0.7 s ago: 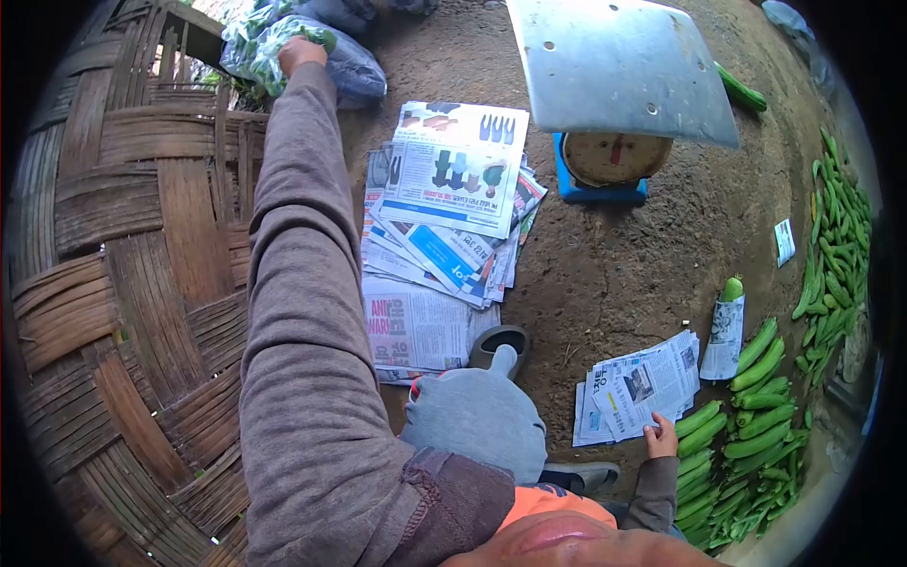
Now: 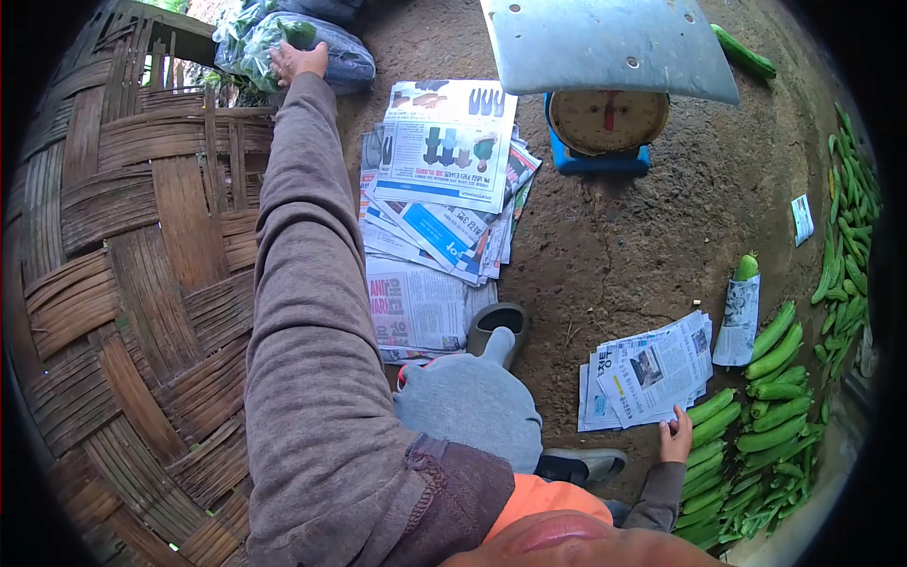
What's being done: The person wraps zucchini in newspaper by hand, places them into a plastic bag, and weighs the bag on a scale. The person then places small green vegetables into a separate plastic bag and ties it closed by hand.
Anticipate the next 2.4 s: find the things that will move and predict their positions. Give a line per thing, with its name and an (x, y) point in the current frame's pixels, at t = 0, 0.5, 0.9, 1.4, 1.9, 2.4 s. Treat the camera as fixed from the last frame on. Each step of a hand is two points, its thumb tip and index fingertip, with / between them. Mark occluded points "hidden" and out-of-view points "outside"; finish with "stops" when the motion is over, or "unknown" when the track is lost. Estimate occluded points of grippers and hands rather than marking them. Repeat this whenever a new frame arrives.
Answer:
clear plastic bag of newspaper-wrapped zucchini: (302, 50) (301, 51) (304, 51) (309, 44) (299, 22) (313, 18)
left hand: (322, 46)/(277, 41) (318, 54)/(265, 66) (299, 72)/(281, 84) (313, 64)/(296, 73) outside/(315, 11) (374, 12)/(327, 16)
right hand: (663, 426)/(676, 407) (664, 427)/(678, 407) (659, 422)/(672, 404) (643, 401)/(651, 383) (667, 361)/(674, 336) (648, 380)/(655, 356)

